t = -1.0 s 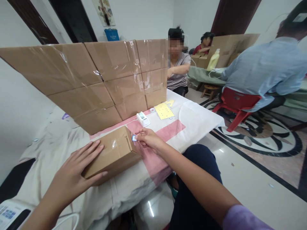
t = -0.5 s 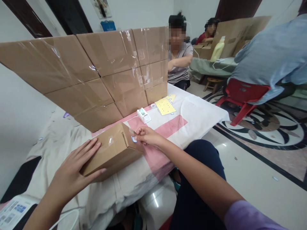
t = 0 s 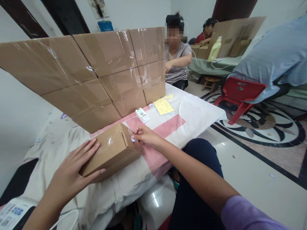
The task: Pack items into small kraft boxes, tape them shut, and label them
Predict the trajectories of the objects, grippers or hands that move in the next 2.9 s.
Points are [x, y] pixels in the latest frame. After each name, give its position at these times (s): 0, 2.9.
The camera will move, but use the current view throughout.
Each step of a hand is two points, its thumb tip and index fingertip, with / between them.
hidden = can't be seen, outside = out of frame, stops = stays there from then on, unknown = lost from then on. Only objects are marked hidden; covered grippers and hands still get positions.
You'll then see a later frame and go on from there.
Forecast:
small kraft box with taped top: [109, 151] [201, 98]
right hand: [129, 138]/[136, 133] [203, 106]/[227, 89]

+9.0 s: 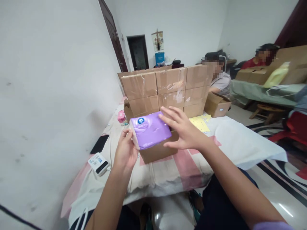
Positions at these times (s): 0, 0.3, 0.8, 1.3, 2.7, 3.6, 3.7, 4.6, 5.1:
small kraft box: [158, 147] [160, 144] [173, 155] [167, 153] hidden [177, 156] [169, 156] [165, 151] [165, 149]
purple tissue pack: [151, 130] [163, 120] [168, 143] [161, 147] [167, 160] [176, 152] hidden hidden hidden
right hand: [166, 142]/[158, 119] [166, 135]/[161, 109] [168, 149]/[158, 133] [164, 157]/[155, 143] [168, 156]/[168, 156] [195, 135]/[179, 146] [183, 137]/[178, 137] [187, 119]/[181, 126] [180, 127]/[180, 128]

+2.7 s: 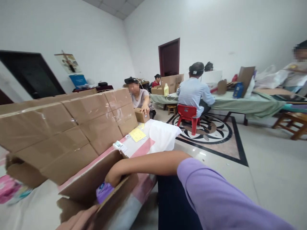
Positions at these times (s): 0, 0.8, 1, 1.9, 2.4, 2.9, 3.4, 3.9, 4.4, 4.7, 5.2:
small kraft box: hidden [107, 180] [105, 185] [103, 182] stops
purple tissue pack: [105, 191] [110, 175] hidden hidden hidden hidden hidden hidden hidden hidden hidden
right hand: [109, 185]/[107, 186] [122, 148]/[115, 166] [116, 156]/[113, 158] [119, 136]/[117, 145] [120, 145]/[121, 146] unknown

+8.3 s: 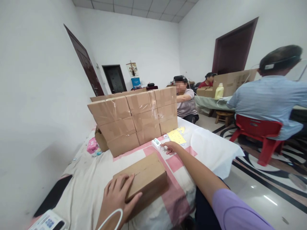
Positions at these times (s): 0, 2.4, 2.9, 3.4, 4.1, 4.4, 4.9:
strip of clear tape: hidden hidden hidden hidden hidden [153, 143] [137, 167]
right hand: [160, 146]/[165, 147] [159, 146]/[164, 150] [162, 149]/[164, 150] [162, 148]/[163, 149] [160, 147]/[161, 150] [152, 146]/[154, 150] [139, 168]/[134, 168]

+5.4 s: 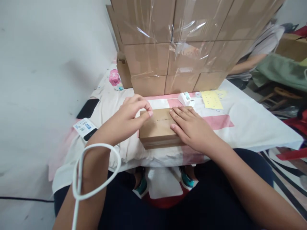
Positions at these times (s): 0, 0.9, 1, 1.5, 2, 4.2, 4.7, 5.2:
left hand: [152, 113]/[151, 117] [156, 120]/[150, 125] [156, 121]/[149, 125] [155, 122]/[150, 123] [153, 115]/[153, 111] unknown
right hand: [172, 125]/[169, 112] [171, 125]/[168, 111] [171, 125]/[168, 111] [171, 125]/[167, 112] [171, 125]/[166, 112] [227, 93]/[228, 91] [227, 93]/[227, 91] [242, 82]/[240, 81]

